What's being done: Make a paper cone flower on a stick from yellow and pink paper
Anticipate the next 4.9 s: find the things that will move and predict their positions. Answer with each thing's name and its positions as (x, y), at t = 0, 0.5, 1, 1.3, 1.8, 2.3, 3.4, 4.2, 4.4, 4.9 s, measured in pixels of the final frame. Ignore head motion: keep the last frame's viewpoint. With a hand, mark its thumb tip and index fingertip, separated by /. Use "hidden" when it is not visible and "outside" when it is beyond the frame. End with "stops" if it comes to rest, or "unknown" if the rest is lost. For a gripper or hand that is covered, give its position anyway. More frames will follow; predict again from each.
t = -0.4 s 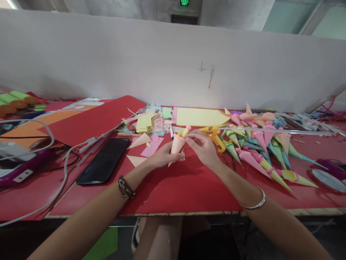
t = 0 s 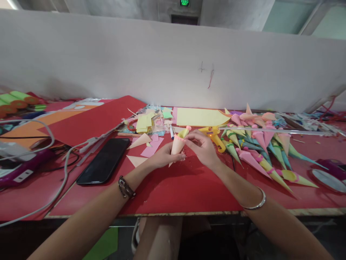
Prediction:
peach paper cone with yellow and pink top: (178, 144) (169, 134) (171, 135) (171, 135) (171, 134) (171, 135) (174, 136) (179, 139) stops
pink clay in clear plastic wrap: (182, 157) (182, 157) (174, 157) stops
left hand: (187, 156)/(183, 153) (176, 139)/(168, 146) (178, 140)/(170, 147) (178, 140)/(169, 147) (177, 139)/(169, 146) (177, 139)/(170, 145) (176, 135)/(171, 149) (178, 139)/(174, 155) stops
right hand: (185, 141)/(184, 142) (185, 153)/(183, 155) (181, 155)/(180, 157) (185, 144)/(183, 147) (187, 138)/(188, 141) (186, 138)/(186, 139) (187, 138)/(187, 136) (188, 137)/(186, 137) (188, 139)/(184, 138) (188, 137)/(184, 136)

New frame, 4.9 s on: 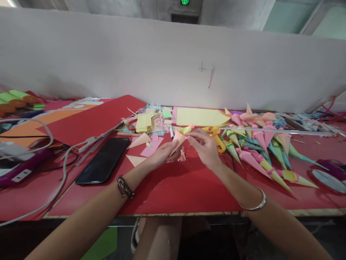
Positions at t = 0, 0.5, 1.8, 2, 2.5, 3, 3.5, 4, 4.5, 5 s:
peach paper cone with yellow and pink top: (179, 139) (179, 140) (168, 134) (167, 133) (170, 135) (172, 135) (172, 135) (173, 135) (173, 136) (175, 137)
left hand: (178, 140)/(175, 156) (179, 141)/(177, 157) (173, 135)/(173, 149) (173, 135)/(173, 149) (175, 136)/(174, 151) (178, 138)/(175, 153) (177, 138)/(175, 153) (178, 138)/(175, 152) stops
right hand: (188, 137)/(184, 136) (187, 139)/(185, 141) (182, 155)/(178, 152) (181, 157)/(178, 154) (184, 142)/(181, 144) (185, 139)/(187, 144) (187, 136)/(183, 140) (186, 139)/(185, 140) (185, 141)/(182, 137) (190, 135)/(189, 135)

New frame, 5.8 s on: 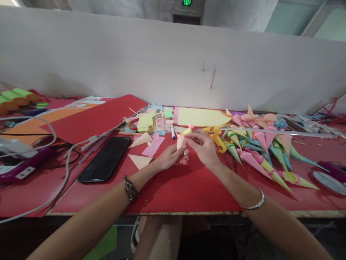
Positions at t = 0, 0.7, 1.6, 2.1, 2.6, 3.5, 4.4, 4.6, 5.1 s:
peach paper cone with yellow and pink top: (181, 142) (181, 141) (182, 146) (177, 151) (176, 141) (171, 141) (175, 142) stops
pink clay in clear plastic wrap: (183, 159) (183, 159) (183, 159) (183, 159) (183, 159) (175, 158) (178, 157) stops
left hand: (187, 145)/(182, 159) (186, 146)/(181, 156) (126, 150)/(122, 137) (161, 156)/(160, 136) (182, 145)/(179, 148) (178, 143)/(174, 150) (180, 145)/(177, 150) stops
right hand: (187, 139)/(184, 137) (188, 140)/(186, 139) (188, 139)/(188, 140) (183, 144)/(182, 146) (184, 146)/(184, 143) (184, 159)/(181, 160) (183, 146)/(181, 148) (185, 141)/(181, 143) (182, 144)/(183, 147)

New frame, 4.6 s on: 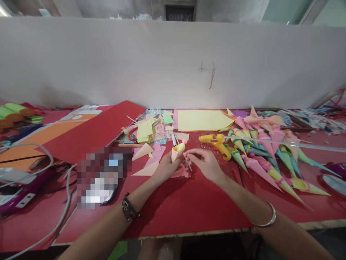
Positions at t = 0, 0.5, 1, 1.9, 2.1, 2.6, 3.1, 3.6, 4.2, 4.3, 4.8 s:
left hand: (183, 156)/(181, 161) (183, 157)/(182, 161) (184, 157)/(184, 161) (184, 159)/(183, 164) (184, 159)/(184, 164) (184, 159)/(183, 164) (185, 159)/(184, 165) (185, 159)/(184, 165) (190, 161)/(183, 174) stops
right hand: (189, 155)/(185, 156) (186, 159)/(188, 160) (188, 155)/(186, 156) (192, 151)/(189, 151) (192, 151)/(189, 152) (193, 150)/(192, 152) (192, 152)/(191, 154) (192, 151)/(190, 149) (187, 158)/(185, 158) stops

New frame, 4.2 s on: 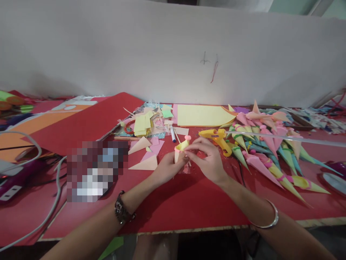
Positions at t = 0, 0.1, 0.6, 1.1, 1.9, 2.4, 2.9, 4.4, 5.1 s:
peach paper cone with yellow and pink top: (180, 152) (180, 152) (180, 152) (180, 153) (168, 144) (170, 144) (172, 144) (180, 151) (180, 153)
pink clay in clear plastic wrap: (186, 169) (186, 169) (186, 169) (186, 169) (177, 164) (177, 164) (180, 165) (186, 173) (187, 175)
left hand: (189, 155)/(182, 170) (189, 155)/(182, 171) (188, 156)/(182, 170) (187, 157)/(181, 169) (177, 144)/(173, 159) (178, 145)/(174, 161) (180, 146)/(175, 160) (188, 153)/(183, 166) (191, 161)/(184, 168)
right hand: (186, 152)/(184, 152) (186, 153)/(183, 152) (186, 152)/(184, 152) (186, 155)/(185, 154) (185, 163)/(180, 162) (182, 163)/(178, 162) (190, 147)/(188, 148) (190, 150)/(186, 149) (187, 152)/(183, 150)

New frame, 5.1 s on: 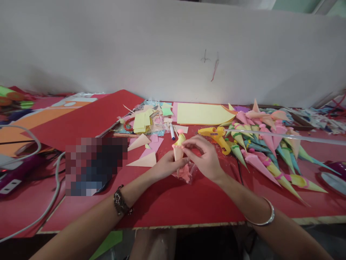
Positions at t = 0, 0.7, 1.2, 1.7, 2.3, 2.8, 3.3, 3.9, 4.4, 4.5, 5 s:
peach paper cone with yellow and pink top: (178, 150) (178, 151) (170, 142) (167, 141) (170, 142) (171, 143) (170, 143) (174, 148) (178, 149) stops
pink clay in clear plastic wrap: (184, 172) (185, 173) (177, 171) (174, 165) (175, 163) (174, 166) (178, 173) stops
left hand: (189, 158)/(182, 165) (188, 158)/(176, 164) (179, 147)/(173, 156) (177, 145)/(171, 154) (181, 146)/(175, 155) (181, 147)/(178, 156) (180, 147)/(177, 155) (184, 154)/(180, 160) (191, 156)/(185, 166) (191, 157)/(186, 165) (192, 158)/(188, 164)
right hand: (185, 149)/(181, 147) (186, 149)/(186, 149) (189, 168)/(192, 175) (186, 162)/(183, 163) (185, 159)/(180, 160) (183, 161)/(179, 161) (188, 144)/(185, 145) (184, 147)/(183, 153) (192, 141)/(189, 139) (192, 142)/(189, 141) (192, 142)/(192, 142)

